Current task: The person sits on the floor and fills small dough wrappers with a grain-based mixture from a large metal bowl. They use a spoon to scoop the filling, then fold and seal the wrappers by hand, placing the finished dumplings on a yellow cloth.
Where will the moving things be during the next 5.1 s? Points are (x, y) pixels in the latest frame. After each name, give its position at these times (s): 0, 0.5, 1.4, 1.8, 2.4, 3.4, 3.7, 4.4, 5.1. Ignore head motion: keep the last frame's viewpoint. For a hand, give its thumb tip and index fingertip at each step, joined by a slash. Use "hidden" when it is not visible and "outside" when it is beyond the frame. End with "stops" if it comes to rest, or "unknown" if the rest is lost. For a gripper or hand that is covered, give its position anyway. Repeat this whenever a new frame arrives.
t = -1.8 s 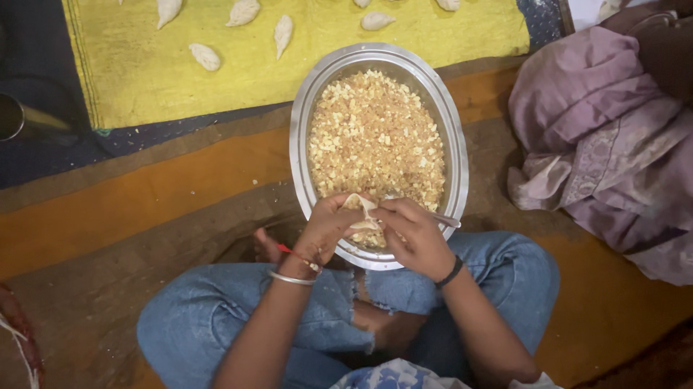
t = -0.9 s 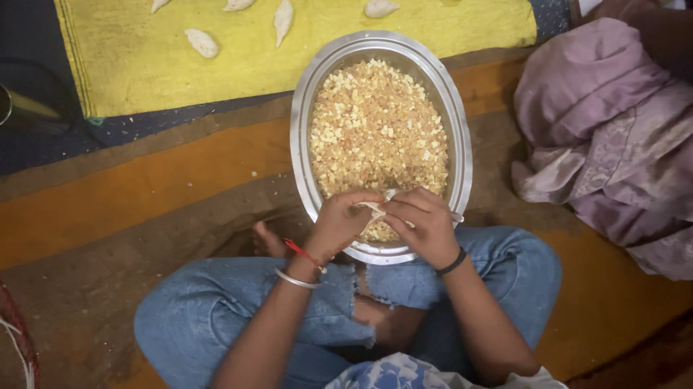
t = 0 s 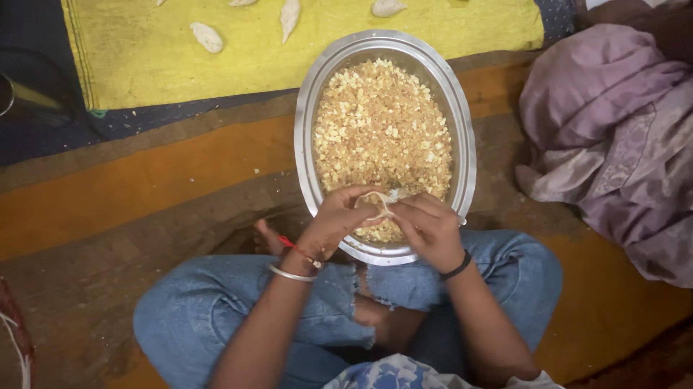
white dough dumpling: (374, 206) (373, 205) (373, 206) (368, 204) (380, 202) (379, 201) (378, 195) (388, 191) (378, 196)
left hand: (378, 208)/(383, 191) (375, 203)/(382, 194) (376, 206)/(383, 193) (361, 203)/(370, 188) (368, 208)/(379, 176) (369, 211)/(377, 172) (369, 205)/(369, 169) (382, 189)/(375, 180) (361, 172)/(375, 175)
right hand: (395, 215)/(391, 205) (397, 217)/(391, 203) (383, 213)/(383, 204) (379, 220)/(371, 202) (381, 211)/(381, 186) (377, 207)/(383, 192) (381, 209)/(375, 202) (383, 206)/(389, 197) (379, 210)/(372, 201)

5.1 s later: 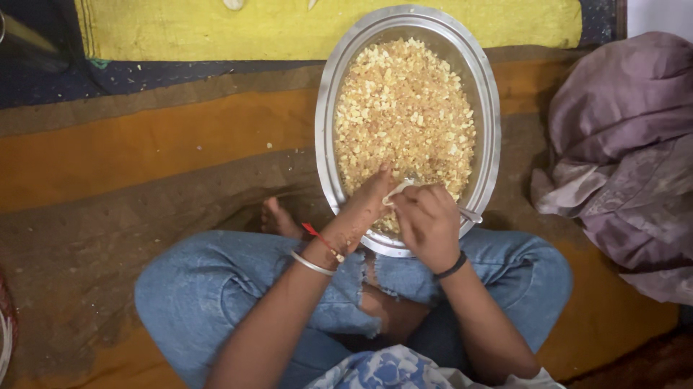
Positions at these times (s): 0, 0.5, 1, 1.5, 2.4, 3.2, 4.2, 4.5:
white dough dumpling: (397, 192) (384, 221) (389, 215) (390, 214) (389, 219) (385, 210) (388, 221) (367, 116)
left hand: (382, 166)/(392, 169) (365, 169)/(407, 175) (346, 160)/(399, 158) (329, 160)/(402, 142) (330, 158)/(425, 149) (316, 159)/(390, 139) (395, 192)/(421, 156) (295, 139)/(319, 117)
right hand: (399, 207)/(393, 197) (377, 244)/(379, 233) (383, 257)/(374, 243) (366, 277)/(368, 248) (370, 301)/(364, 248) (346, 315)/(352, 241) (412, 190)/(382, 187) (401, 81)/(361, 84)

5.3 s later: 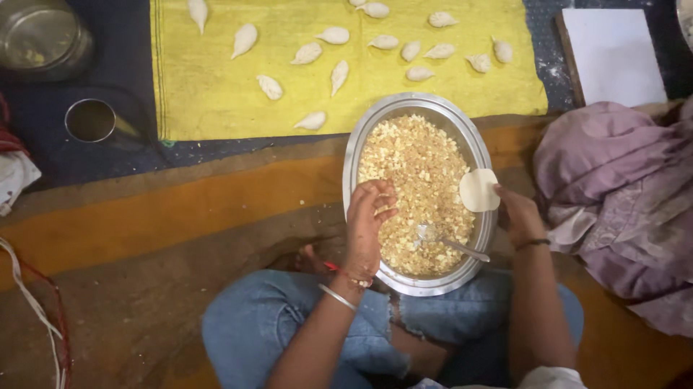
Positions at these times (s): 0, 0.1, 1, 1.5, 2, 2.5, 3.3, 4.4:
round dough wrapper: (479, 190) (485, 193) (390, 239) (388, 231) (386, 221) (399, 221) (393, 221) (410, 238)
metal spoon: (452, 244) (452, 244) (485, 253) (479, 246) (466, 243) (493, 230) (489, 214) hidden
left hand: (373, 191)/(383, 187) (386, 197)/(396, 191) (382, 219)/(396, 221) (386, 216)/(393, 215) (377, 206)/(380, 201) (377, 203)/(394, 200) (373, 201)/(387, 198) (403, 220)/(411, 222)
right hand: (502, 191)/(494, 190) (497, 192)/(500, 196) (468, 253)/(469, 247) (445, 247)/(442, 239) (433, 243)/(427, 242) (441, 241)/(441, 231) (458, 255)/(455, 227) (433, 239)/(433, 227)

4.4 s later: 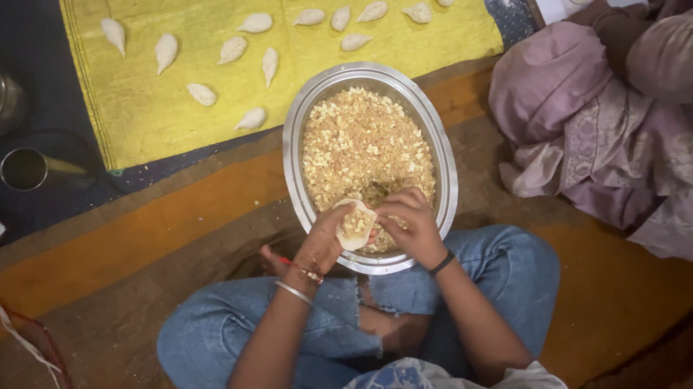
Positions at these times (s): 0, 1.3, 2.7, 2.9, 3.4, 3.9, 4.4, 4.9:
left hand: (348, 205)/(361, 204) (365, 218)/(369, 214) (352, 209)/(357, 201) (354, 213)/(363, 207) (367, 223)/(374, 210) (356, 216)/(363, 203) (363, 225)/(374, 196) (360, 220)/(364, 199)
right hand: (379, 220)/(375, 208) (376, 223)/(382, 203) (370, 233)/(362, 215) (377, 229)/(369, 219) (367, 225)/(369, 218) (367, 233)/(360, 220) (373, 223)/(372, 207) (368, 234)/(357, 219)

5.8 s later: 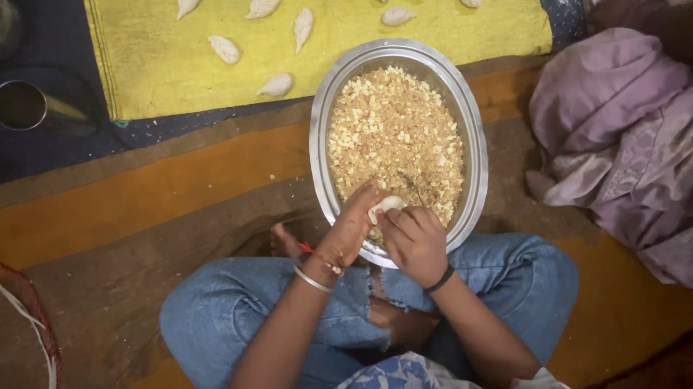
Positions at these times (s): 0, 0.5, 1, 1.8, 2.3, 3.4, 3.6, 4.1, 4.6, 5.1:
round dough wrapper: (386, 207) (378, 219) (370, 230) (371, 233) (366, 225) (467, 62) hidden hidden hidden hidden
metal spoon: (413, 187) (413, 187) (413, 187) (413, 187) (413, 187) (413, 187) (413, 187) (413, 187) (441, 214) (436, 223)
left hand: (371, 187)/(384, 183) (384, 190)/(388, 185) (338, 182)/(378, 183) (323, 180)/(376, 178) (315, 188)/(370, 176) (344, 184)/(387, 168) (340, 180)/(379, 165) (333, 171)/(365, 159) (329, 168)/(353, 164) (331, 171)/(352, 164)
right hand: (386, 230)/(379, 215) (389, 218)/(387, 209) (376, 252)/(366, 244) (371, 267)/(361, 252) (325, 314)/(336, 253) (545, 51)/(492, 54) (554, 35)/(518, 22) (493, 206)/(489, 195) (448, 241)/(449, 228) (437, 256)/(445, 245)

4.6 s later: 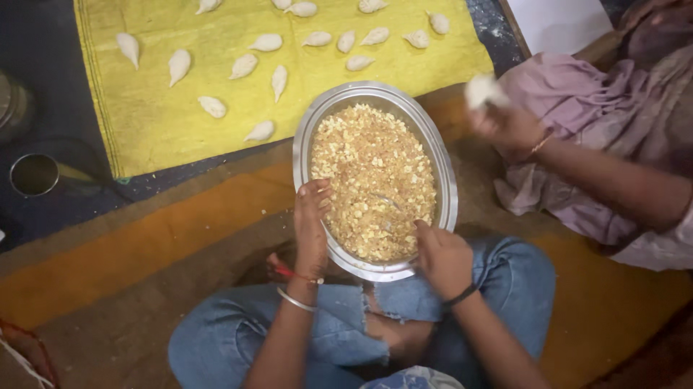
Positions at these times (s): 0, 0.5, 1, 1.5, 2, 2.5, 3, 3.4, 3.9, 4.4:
metal spoon: (398, 211) (402, 224) (402, 221) (413, 221) (407, 256) (400, 235) (396, 240) stops
round dough wrapper: (484, 92) (484, 92) (484, 92) (484, 92) (484, 92) (484, 92) (484, 92) (421, 165) stops
left hand: (303, 189)/(324, 184) (305, 191)/(323, 183) (302, 191)/(321, 183) (405, 246)/(406, 207) (328, 193)/(308, 164) (345, 203)/(335, 181) (350, 207)/(337, 183) (344, 203)/(336, 183) (358, 210)/(355, 196) (369, 213)/(369, 206)
right hand: (419, 243)/(418, 231) (413, 261)/(419, 249) (420, 255)/(422, 233) (428, 247)/(415, 242) (421, 294)/(423, 281) (416, 255)/(415, 240) (444, 180)/(454, 168) (437, 170)/(438, 165) (437, 170)/(440, 166) (435, 175)/(438, 171)

